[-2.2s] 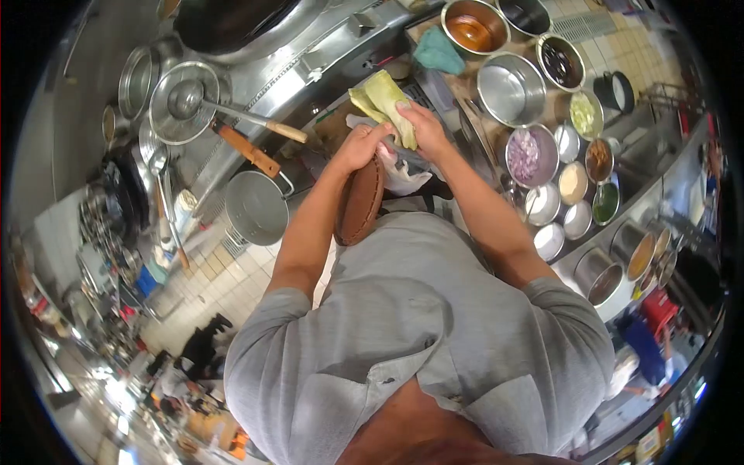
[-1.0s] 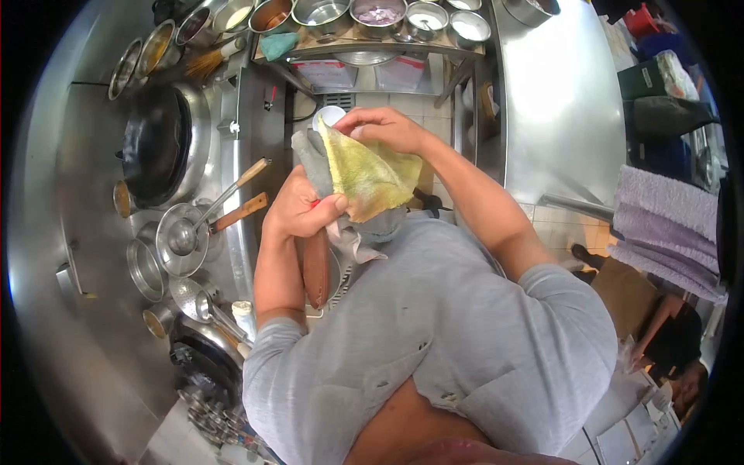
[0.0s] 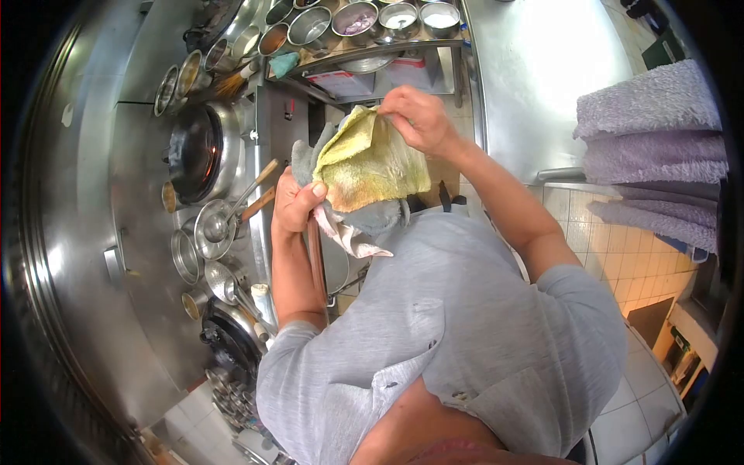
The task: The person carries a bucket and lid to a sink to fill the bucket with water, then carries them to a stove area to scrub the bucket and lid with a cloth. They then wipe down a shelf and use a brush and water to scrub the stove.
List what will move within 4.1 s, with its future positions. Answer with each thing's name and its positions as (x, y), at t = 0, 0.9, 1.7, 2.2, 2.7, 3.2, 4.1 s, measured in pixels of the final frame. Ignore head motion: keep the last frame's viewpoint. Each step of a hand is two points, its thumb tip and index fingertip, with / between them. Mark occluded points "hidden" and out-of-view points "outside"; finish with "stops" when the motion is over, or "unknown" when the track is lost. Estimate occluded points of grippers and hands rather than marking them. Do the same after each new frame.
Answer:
brown round lid: (316, 262) (301, 245) (302, 231) (301, 239) (337, 244) (344, 234) (348, 221)
yellow cloth: (370, 163) (431, 119) (379, 169) (395, 132) (410, 135) (468, 153) (468, 153)
gray cloth: (374, 216) (311, 166) (334, 142) (371, 111) (388, 99) (417, 132) hidden
white cloth: (346, 235) (310, 206) (326, 191) (339, 190) (360, 167) (328, 181) (353, 140)
left hand: (319, 183)/(329, 183) (257, 173)/(280, 152) (282, 157)/(298, 165) (308, 183)/(313, 168) (325, 176)/(328, 178) (309, 185)/(311, 181) (345, 146)/(331, 111)
right hand: (391, 114)/(381, 108) (443, 82)/(439, 79) (364, 109)/(364, 112) (393, 77)/(385, 68) (416, 62)/(415, 56) (409, 112)/(410, 102) (355, 148)/(358, 145)

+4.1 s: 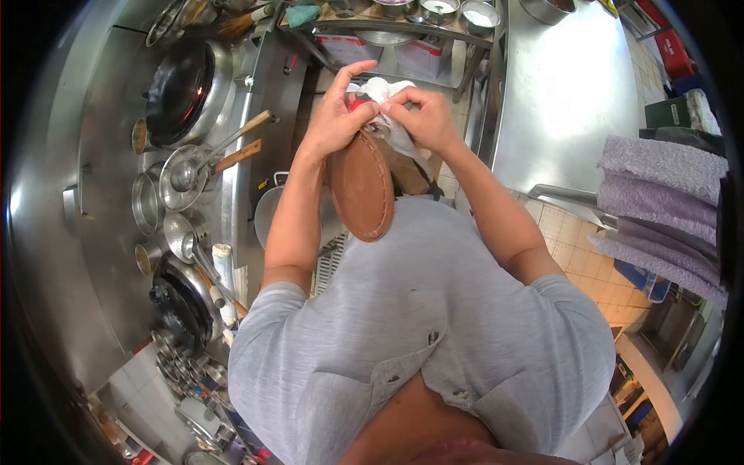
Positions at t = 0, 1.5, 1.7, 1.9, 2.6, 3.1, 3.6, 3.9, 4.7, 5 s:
brown round lid: (362, 186) (339, 139) (376, 121) (348, 114) (368, 126) (344, 123) (320, 100) (320, 97) stops
yellow cloth: (457, 148) (457, 148) (457, 148) (457, 148) (457, 148) (377, 138) (370, 104) (365, 102) (352, 99) (355, 98)
white cloth: (387, 102) hidden (413, 123) (413, 123) (413, 123) (365, 153) (338, 97) (330, 88) (335, 96) (335, 99)
blue patterned cloth: (358, 106) (369, 73) (396, 68) (407, 85) hidden hidden (363, 104) (351, 87) hidden hidden
left hand: (378, 106)/(372, 66) (359, 73)/(365, 52) (383, 68)/(388, 46) (319, 79)/(327, 79) (349, 121)/(358, 129) (324, 127)/(336, 129) (309, 100)/(316, 106) (307, 91)/(310, 98) (315, 87)/(314, 97) (314, 87)/(313, 98)
right hand: (386, 111)/(388, 109) (381, 63)/(383, 68) (392, 63)/(402, 62) (407, 86)/(414, 79) (411, 152)/(419, 144) (376, 166)/(375, 160) (359, 106)/(356, 104) (348, 87)/(338, 83) (349, 96)/(348, 97) (346, 97)/(347, 97)

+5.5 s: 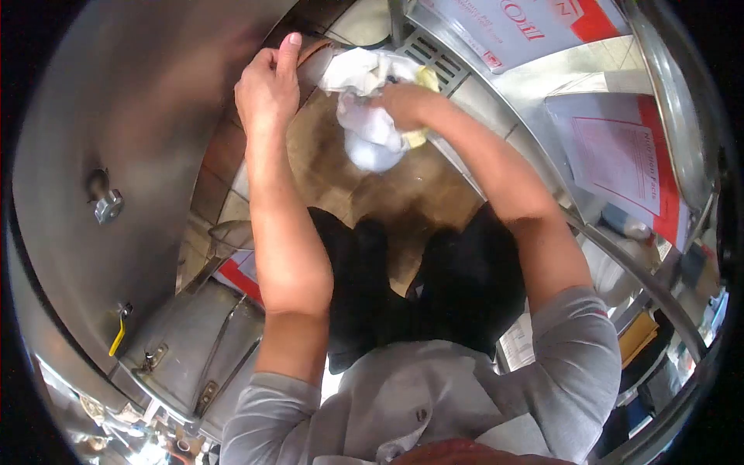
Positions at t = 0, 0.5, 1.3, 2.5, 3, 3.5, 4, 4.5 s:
brown round lid: (312, 63) (300, 76) (304, 78) (374, 44) (506, 116) (515, 129) (503, 115) (491, 103)
yellow cloth: (418, 122) (402, 122) (388, 120) hidden hidden (403, 118) stops
left hand: (296, 36)/(282, 69) (279, 44)/(271, 81) (288, 41)/(274, 72) (355, 39)/(324, 61) (397, 126)/(408, 94) (388, 99)/(388, 95) (379, 99)/(388, 72) (413, 113)/(409, 73)
right hand: (405, 119)/(371, 105) (401, 99)/(383, 99) (389, 90)/(385, 85) (403, 95)/(402, 63) (514, 145)/(518, 142) (521, 147)/(520, 134) (494, 140)/(492, 127) (485, 140)/(485, 126)

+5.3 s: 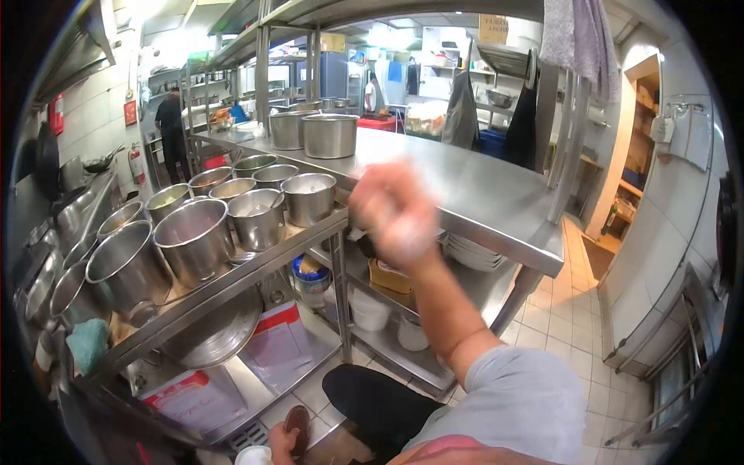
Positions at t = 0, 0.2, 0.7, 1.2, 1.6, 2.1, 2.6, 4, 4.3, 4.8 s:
brown round lid: (298, 429) (304, 431) (300, 433) (298, 437) (297, 440) (295, 430) (290, 428) (266, 403) (277, 403) outside
lavender towel: (578, 41) (578, 41) outside (502, 26) outside outside outside (240, 442) (245, 427) (252, 459)
left hand: (298, 432)/(290, 426) (303, 432)/(296, 427) (299, 433)/(294, 428) (298, 437)/(292, 431) (296, 440)/(289, 434) (293, 435)/(286, 426) (287, 430)/(281, 424) (264, 429)/(256, 424) (262, 430)/(255, 424) outside
right hand: (367, 196)/(366, 182) outside (532, 0)/(551, 8) (492, 35)/(496, 43) outside outside outside (238, 427)/(218, 419) (264, 434)/(248, 424) (257, 451)/(250, 451)

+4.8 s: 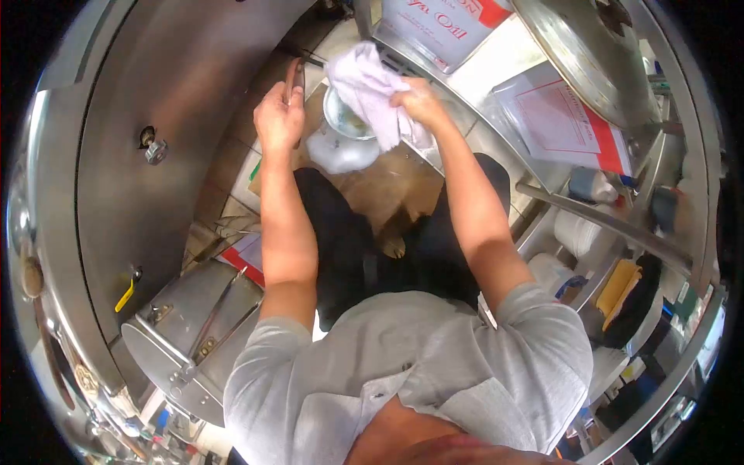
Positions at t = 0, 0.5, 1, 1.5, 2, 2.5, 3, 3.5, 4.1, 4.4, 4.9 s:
brown round lid: (294, 84) (315, 77) (310, 74) (304, 78) (307, 76) (315, 71) (342, 71) (383, 87) (402, 84) (410, 84) (430, 78)
lavender towel: (374, 93) (350, 103) (360, 91) (362, 95) (365, 88) hidden hidden hidden hidden hidden hidden
teal cloth: hidden hidden hidden hidden hidden hidden hidden hidden hidden (347, 75) (366, 100)
left hand: (300, 88)/(295, 92) (318, 82)/(307, 88) (313, 79)/(303, 86) (308, 81)/(298, 90) (310, 80)/(300, 89) (316, 80)/(307, 85) (336, 82)/(332, 80) (403, 31)/outside unknown
right hand: (392, 101)/(388, 90) (357, 89)/(356, 89) (341, 106)/(345, 96) (358, 111)/(357, 100) (359, 115)/(356, 110) (360, 91)/(356, 85) (357, 77)/(356, 76) (413, 82)/(413, 75) (429, 78)/(431, 69) (434, 77)/(436, 69) (449, 76)/(453, 66)

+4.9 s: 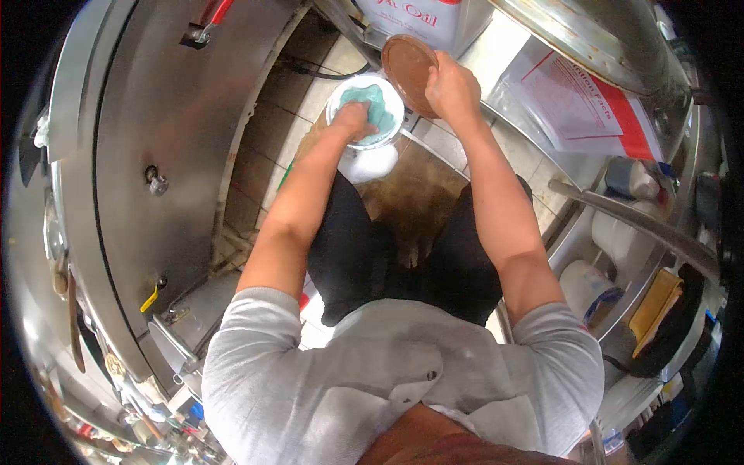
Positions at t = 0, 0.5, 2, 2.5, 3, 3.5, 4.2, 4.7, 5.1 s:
brown round lid: (413, 76) (413, 82) (409, 75) (416, 75) (417, 78) (418, 79) (380, 78) (360, 82) (369, 85)
teal cloth: (367, 108) (384, 112) (372, 120) (368, 115) (378, 112) (369, 98) hidden hidden hidden
left hand: (374, 128)/(365, 109) (365, 106)/(363, 103) (377, 120)/(376, 115) (345, 115)/(341, 102) (367, 119)/(364, 113) (382, 124)/(379, 107) (346, 90)/(346, 80) (325, 85)/(329, 71) (335, 82)/(340, 69)
right hand: (432, 70)/(436, 59) (433, 73)/(436, 61) (430, 66)/(434, 54) (438, 66)/(442, 54) (439, 68)/(442, 57) (439, 71)/(442, 59) (412, 73)/(417, 66) (437, 120)/(447, 111) unknown

